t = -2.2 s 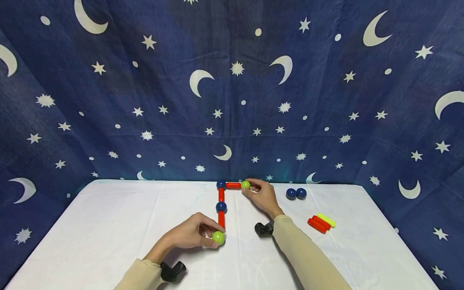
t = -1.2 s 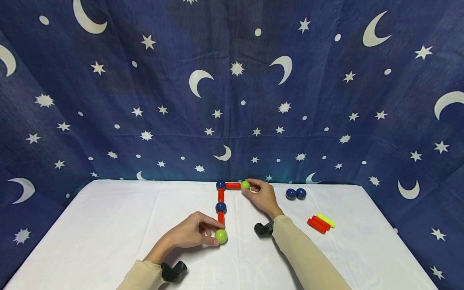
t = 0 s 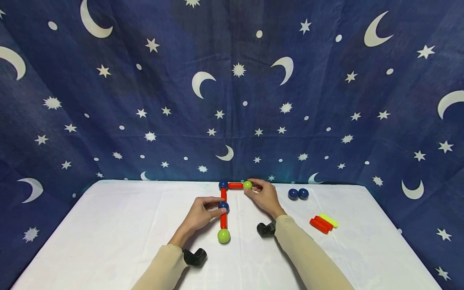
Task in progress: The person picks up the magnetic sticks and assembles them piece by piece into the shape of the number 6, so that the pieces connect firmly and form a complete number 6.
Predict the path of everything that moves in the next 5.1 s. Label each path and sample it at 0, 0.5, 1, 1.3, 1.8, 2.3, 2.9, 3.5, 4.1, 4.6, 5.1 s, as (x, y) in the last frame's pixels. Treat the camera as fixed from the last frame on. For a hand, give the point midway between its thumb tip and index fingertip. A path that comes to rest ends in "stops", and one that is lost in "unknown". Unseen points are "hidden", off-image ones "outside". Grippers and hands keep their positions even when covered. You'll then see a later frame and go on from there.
yellow magnetic stick: (329, 221) (329, 221) (329, 221) (329, 221) (329, 221) (329, 221) (327, 218) (328, 219) (323, 211) (285, 206) (252, 205)
right hand: (248, 186) (248, 186) (249, 184) (254, 183) (284, 195) (329, 210) (334, 219) (335, 222) (326, 214) (287, 209) (254, 208)

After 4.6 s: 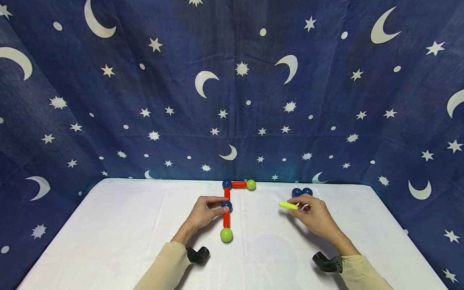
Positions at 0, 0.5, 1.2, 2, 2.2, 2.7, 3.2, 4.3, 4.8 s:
yellow magnetic stick: (289, 205) (255, 204) (241, 205) stops
red magnetic stick: (327, 223) (327, 223) (327, 223) (327, 223) (327, 223) hidden hidden (326, 218) (308, 214)
right hand: (290, 209) (258, 207) (243, 208) (255, 207) (263, 208) (290, 210) (322, 212) (329, 220) (310, 216)

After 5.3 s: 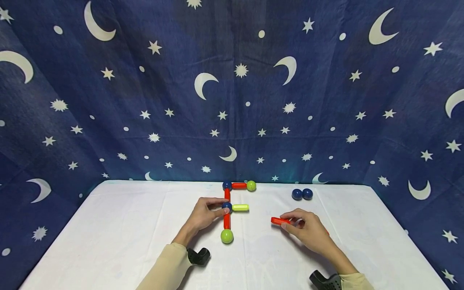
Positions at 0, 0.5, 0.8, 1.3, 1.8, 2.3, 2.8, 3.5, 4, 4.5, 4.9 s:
red magnetic stick: (281, 222) (255, 233) (247, 234) stops
right hand: (283, 225) (255, 234) (248, 236) (244, 235) (244, 235) (249, 230) (269, 211) (300, 196) (310, 193) (310, 194) (312, 189)

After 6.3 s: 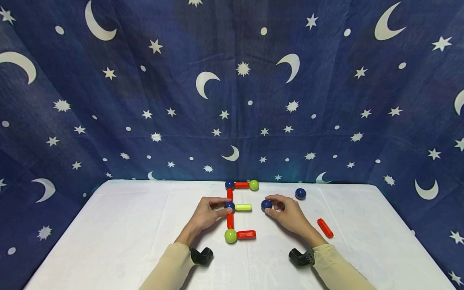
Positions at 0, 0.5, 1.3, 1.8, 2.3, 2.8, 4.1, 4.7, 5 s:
red magnetic stick: (326, 228) (326, 228) (326, 228) (326, 228) (326, 228) (326, 228) (287, 224) (261, 220) (260, 220)
blue magnetic ball: (266, 205) (258, 206) stops
right hand: (267, 206) (259, 207) (273, 207) (295, 209) (313, 214) (320, 220) (284, 220) (259, 215) (258, 215)

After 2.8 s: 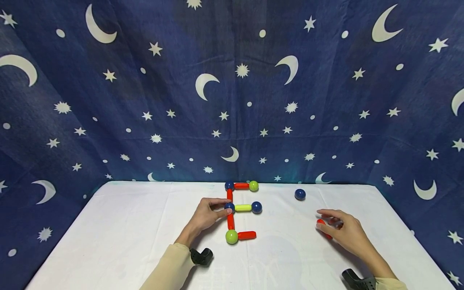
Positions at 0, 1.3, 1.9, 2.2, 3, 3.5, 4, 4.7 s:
red magnetic stick: (324, 229) (286, 225) (261, 221) stops
right hand: (320, 220) (284, 221) (259, 216) (258, 216) (262, 217) (280, 209) (296, 199) (302, 193)

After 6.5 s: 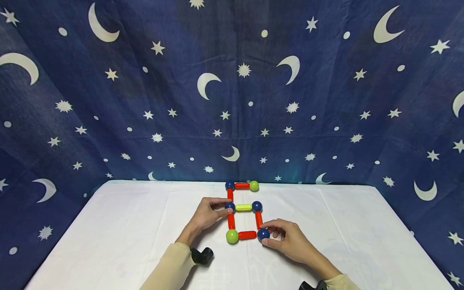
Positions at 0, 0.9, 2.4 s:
left hand: (233, 208) (234, 225) unknown

